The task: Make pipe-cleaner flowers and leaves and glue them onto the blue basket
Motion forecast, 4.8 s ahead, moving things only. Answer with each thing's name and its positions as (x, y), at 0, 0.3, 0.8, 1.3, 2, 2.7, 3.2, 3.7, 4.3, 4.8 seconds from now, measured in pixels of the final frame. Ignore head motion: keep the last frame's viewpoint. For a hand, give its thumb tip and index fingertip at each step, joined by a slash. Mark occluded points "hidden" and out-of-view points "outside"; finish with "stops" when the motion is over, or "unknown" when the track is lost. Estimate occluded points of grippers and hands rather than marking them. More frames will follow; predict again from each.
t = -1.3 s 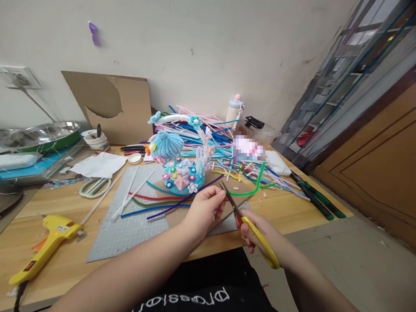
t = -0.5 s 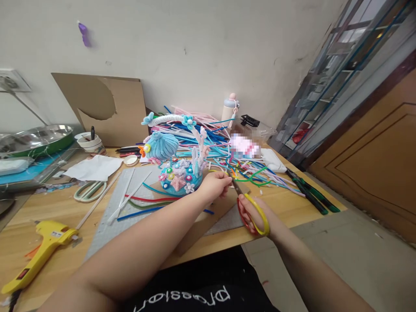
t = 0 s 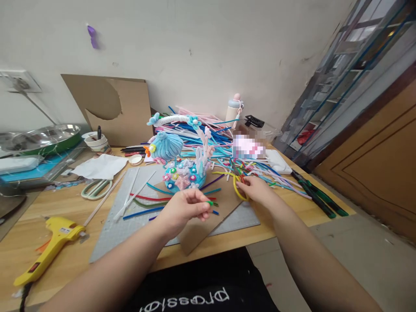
scissors with yellow and red handles: (240, 183) (234, 182) stops
small green pipe-cleaner flower: (211, 204) hidden hidden hidden hidden (149, 227) (168, 197) stops
left hand: (212, 206)/(206, 205) (149, 231)/(153, 236) (143, 240)/(143, 248) (144, 241)/(146, 242) (146, 243)/(144, 237) (151, 228)/(148, 228) (173, 200)/(170, 200) (170, 200)/(170, 198) (171, 201)/(170, 201) (170, 195)/(169, 197)
right hand: (236, 182)/(243, 189) (233, 182)/(233, 180) (228, 191)/(226, 190) (221, 196)/(219, 195) (213, 199)/(212, 199) (164, 210)/(167, 216) (165, 194)/(168, 198) (167, 197)/(171, 201) (168, 199)/(172, 203) (167, 199)/(174, 202)

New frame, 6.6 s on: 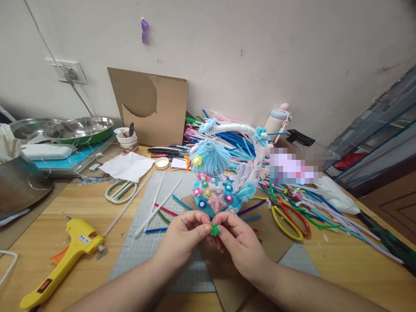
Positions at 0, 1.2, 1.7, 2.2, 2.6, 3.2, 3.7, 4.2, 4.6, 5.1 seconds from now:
small green pipe-cleaner flower: (214, 230) (212, 239) (215, 231) (218, 236) (216, 233) (218, 234) (217, 230) (210, 224) (211, 225) (211, 221)
left hand: (217, 226)/(211, 230) (214, 228)/(211, 230) (216, 231)/(212, 230) (224, 236)/(215, 235) (215, 234)/(216, 230) (221, 241)/(218, 231) (219, 233)/(217, 226) (217, 229)/(210, 225) (219, 229)/(212, 226) (216, 226)/(211, 225)
right hand: (216, 225)/(214, 231) (216, 235)/(216, 237) (217, 228)/(215, 234) (219, 233)/(218, 240) (221, 233)/(219, 236) (223, 234)/(220, 239) (222, 231)/(221, 236) (219, 229)/(215, 230) (216, 230)/(217, 235) (213, 224)/(218, 229)

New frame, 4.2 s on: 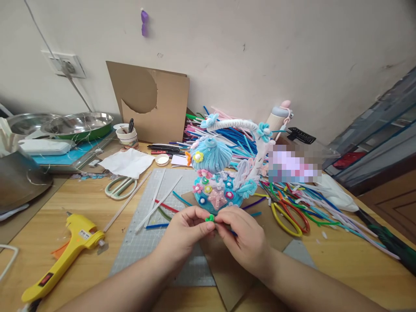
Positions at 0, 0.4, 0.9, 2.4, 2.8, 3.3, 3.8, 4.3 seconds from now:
left hand: (217, 224)/(210, 221) (219, 225)/(213, 222) (216, 221)/(212, 221) (216, 219)/(214, 223) (215, 218)/(216, 227) (217, 222)/(214, 223) (218, 222)/(213, 222) (212, 216)/(210, 211)
right hand: (219, 225)/(215, 226) (217, 226)/(217, 231) (213, 220)/(218, 225) (214, 216)/(220, 226) (220, 219)/(219, 224) (219, 225)/(215, 229) (213, 222)/(218, 227) (216, 218)/(215, 224)

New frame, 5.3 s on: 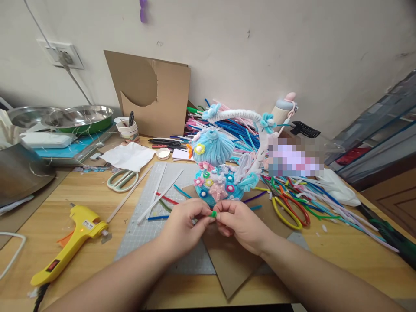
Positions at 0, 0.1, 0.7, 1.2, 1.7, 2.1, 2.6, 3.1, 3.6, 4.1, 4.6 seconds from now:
left hand: (215, 218)/(214, 225) (214, 217)/(213, 223) (214, 208)/(209, 216) (217, 212)/(211, 207) (216, 214)/(213, 216) (217, 217)/(215, 218) (216, 213)/(212, 214) (214, 210)/(210, 212) (215, 211)/(213, 214) (216, 215)/(214, 215) (216, 217)/(212, 215)
right hand: (214, 216)/(216, 218) (214, 213)/(217, 216) (212, 221)/(213, 224) (212, 211)/(215, 217) (217, 217)/(216, 219) (218, 219)/(217, 220) (217, 214)/(211, 209) (216, 214)/(212, 216) (218, 216)/(217, 216) (218, 218)/(215, 220) (219, 221)/(216, 223)

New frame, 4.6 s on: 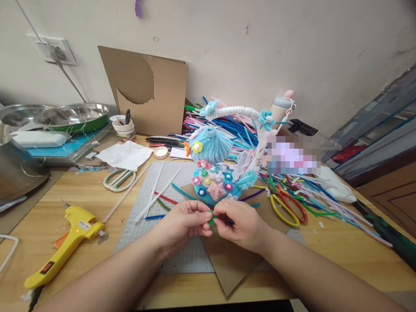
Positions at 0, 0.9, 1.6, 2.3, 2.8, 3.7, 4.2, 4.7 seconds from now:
small green pipe-cleaner flower: (211, 218) (211, 214) (211, 215) (211, 208) (211, 212) (212, 213) (212, 212) (212, 210)
left hand: (215, 215)/(210, 214) (215, 213)/(209, 212) (217, 218)/(212, 218) (212, 206)/(210, 209) (214, 217)/(212, 216) (214, 212)/(210, 215) (215, 209)/(211, 214) (213, 208)/(208, 211)
right hand: (218, 219)/(214, 221) (212, 213)/(214, 214) (214, 215)/(217, 219) (210, 212)/(212, 217) (212, 210)/(215, 212) (214, 217)/(214, 216) (215, 217)/(216, 219) (214, 214)/(214, 214)

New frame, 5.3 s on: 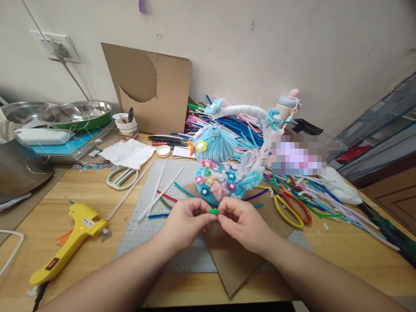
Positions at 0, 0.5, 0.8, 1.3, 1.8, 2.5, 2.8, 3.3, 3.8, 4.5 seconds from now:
small green pipe-cleaner flower: (214, 211) (215, 213) (215, 213) (216, 220) (214, 212) (219, 219) (215, 210) (214, 214) (213, 213) (217, 216)
left hand: (220, 217)/(213, 218) (219, 215)/(211, 219) (219, 217)/(212, 221) (220, 219)/(214, 225) (219, 214)/(213, 219) (217, 219)/(218, 227) (220, 214)/(211, 219) (220, 213)/(214, 222) stops
right hand: (217, 216)/(222, 222) (220, 208)/(219, 210) (220, 215)/(221, 216) (219, 221)/(222, 224) (219, 213)/(217, 219) (217, 219)/(223, 221) (217, 213)/(222, 214) (217, 216)/(219, 215) (218, 216)/(216, 218) (220, 217)/(219, 218)

